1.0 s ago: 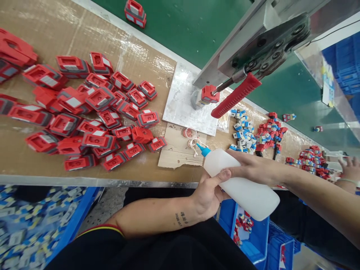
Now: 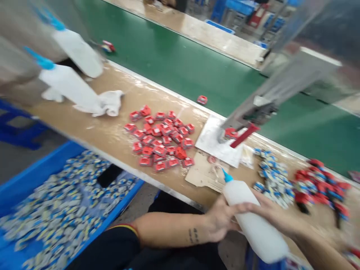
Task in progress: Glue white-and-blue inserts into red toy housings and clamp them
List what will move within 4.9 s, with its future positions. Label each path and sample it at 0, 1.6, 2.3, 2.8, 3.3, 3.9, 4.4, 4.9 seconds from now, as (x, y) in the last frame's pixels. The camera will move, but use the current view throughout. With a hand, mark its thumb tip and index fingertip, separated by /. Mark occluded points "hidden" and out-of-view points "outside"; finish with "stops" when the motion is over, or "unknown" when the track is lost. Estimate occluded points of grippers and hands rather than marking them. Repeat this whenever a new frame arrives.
white glue bottle with blue nozzle: (253, 219) (357, 237) stops
red toy housing: (202, 100) (223, 104) (204, 144) (203, 165) (208, 169) (208, 171) (208, 170) (204, 171)
cotton swab: hidden hidden (218, 168) (219, 169) (233, 170) (221, 169) stops
left hand: (257, 210)/(246, 196) (231, 104)/(228, 100) (207, 138)/(207, 134) (212, 172)/(210, 156) (216, 179)/(214, 166) (217, 181)/(214, 168) stops

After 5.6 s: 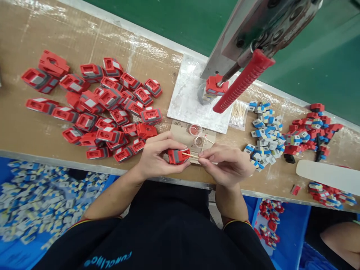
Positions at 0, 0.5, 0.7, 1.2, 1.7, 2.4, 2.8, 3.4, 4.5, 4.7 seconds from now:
red toy housing: (178, 156) (177, 156) (177, 156) (177, 156) (179, 148) (179, 150) (178, 149) (180, 148) (177, 146) (182, 145)
cotton swab: (194, 156) (193, 156) (195, 153) (194, 156) (210, 147) (201, 151) (197, 151) (192, 156) (210, 142) (210, 142)
left hand: (193, 162)/(188, 151) (191, 160)/(187, 150) (192, 160)/(187, 151) (190, 158)/(186, 149) (190, 155)/(185, 144) (190, 154)/(188, 144) (189, 153)/(187, 144) (190, 154)/(188, 146) (186, 156)/(178, 145) (186, 154)/(182, 144)
right hand: (198, 157)/(205, 166) (199, 155)/(207, 165) (200, 153)/(208, 162) (201, 154)/(207, 164) (210, 146)/(213, 152) (205, 151)/(213, 159) (201, 151)/(209, 159) (195, 158)/(201, 169) (245, 146)/(248, 138) (257, 140)/(257, 134)

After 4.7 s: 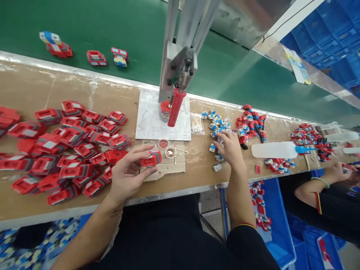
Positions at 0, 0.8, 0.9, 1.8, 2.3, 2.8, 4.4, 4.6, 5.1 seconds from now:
red toy housing: (151, 159) (180, 176) (181, 178) (171, 178) (141, 181) (76, 164) (168, 106) stops
red toy housing: (97, 58) (97, 58) (97, 58) (97, 58) (97, 58) (97, 58) hidden hidden (173, 155)
white-and-blue insert: (220, 142) (213, 173) (210, 177) (178, 188) (145, 195) (74, 177) hidden hidden hidden
red toggle clamp lever: (176, 107) (176, 107) (176, 107) (176, 107) (176, 107) hidden outside outside (185, 101)
left hand: (157, 166)/(150, 158) (186, 185)/(184, 170) (186, 188)/(184, 173) (179, 197)/(176, 185) (144, 201)/(132, 165) (60, 193)/(55, 166) (172, 115)/(162, 102) (172, 114)/(164, 103) (173, 116)/(165, 106)
right hand: (216, 139)/(215, 135) (217, 179)/(210, 168) (211, 182)/(209, 171) (178, 197)/(180, 174) (182, 171)/(180, 141) unknown

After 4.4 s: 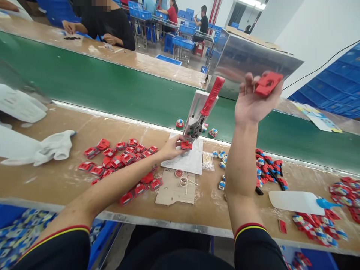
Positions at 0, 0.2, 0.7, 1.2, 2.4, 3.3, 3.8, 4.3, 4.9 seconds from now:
red toy housing: hidden (238, 73) (177, 175) (181, 176) (168, 190) (161, 187) (164, 190) stops
cotton swab: (191, 182) (191, 182) hidden hidden (186, 182) (194, 178) (195, 178) (178, 188) (174, 189)
red toggle clamp lever: (213, 96) (211, 95) (194, 146) (189, 148) stops
left hand: (188, 151)/(183, 142) (188, 151)/(184, 143) (189, 152)/(185, 145) (183, 152)/(182, 144) (175, 198)/(170, 184) (159, 187)/(164, 182) (162, 191)/(171, 185) (172, 201)/(169, 189) (170, 202)/(168, 189)

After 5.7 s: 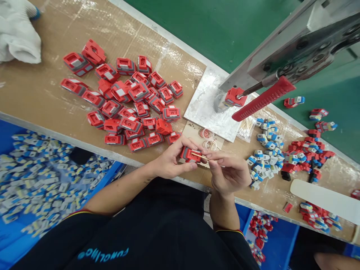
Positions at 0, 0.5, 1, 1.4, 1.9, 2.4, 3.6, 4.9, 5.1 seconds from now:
red toy housing: (191, 156) (191, 156) (190, 155) (189, 156) (187, 150) (190, 148) (191, 151) (192, 154) (192, 154)
cotton swab: (202, 157) (200, 158) (202, 159) (209, 159) (215, 147) (216, 147) (211, 155) (207, 161) (208, 159)
left hand: (197, 169)/(196, 154) (198, 170)/(197, 155) (199, 172)/(195, 154) (199, 172)/(196, 153) (197, 159)/(195, 146) (197, 158)/(197, 144) (201, 162)/(198, 148) (201, 165)/(200, 153) (201, 166)/(201, 152)
right hand: (208, 160)/(214, 164) (203, 164)/(208, 168) (202, 161)/(205, 170) (211, 161)/(214, 172) (211, 147)/(213, 151) (213, 144)/(216, 149) (209, 155)/(214, 166) (204, 162)/(211, 173) (204, 159)/(213, 170)

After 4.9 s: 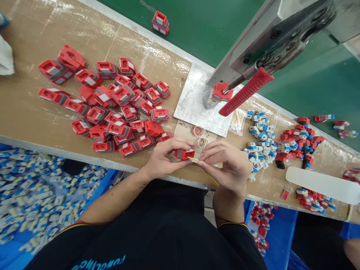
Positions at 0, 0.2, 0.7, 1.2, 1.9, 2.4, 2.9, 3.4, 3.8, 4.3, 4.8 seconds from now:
red toy housing: (183, 153) (184, 154) (184, 153) (183, 153) (183, 153) (182, 151) (181, 150) (179, 154) (184, 181) (181, 185) (185, 165)
red toy housing: (161, 23) (161, 23) (161, 23) (161, 23) (161, 23) (161, 23) (161, 23) (203, 111) (223, 152) (155, 90) hidden
cotton swab: (195, 160) (195, 157) (193, 159) (199, 154) (196, 159) (208, 144) (212, 144) stops
left hand: (194, 163)/(192, 151) (194, 164)/(192, 151) (193, 163)/(191, 150) (194, 163)/(191, 150) (193, 162)/(190, 151) (189, 161)/(185, 148) (188, 160)/(183, 148) (185, 162)/(181, 150) (181, 201)/(186, 182) (171, 214)/(177, 184) (184, 177)/(184, 160)
right hand: (194, 160)/(201, 170) (194, 157)/(204, 168) (194, 159)/(203, 170) (199, 155)/(206, 165) (202, 159)/(209, 169) (203, 148)/(206, 142) (231, 75)/(230, 69) (239, 96)/(244, 92) (225, 164)/(215, 155) (149, 96)/(145, 91) (245, 158)/(246, 153)

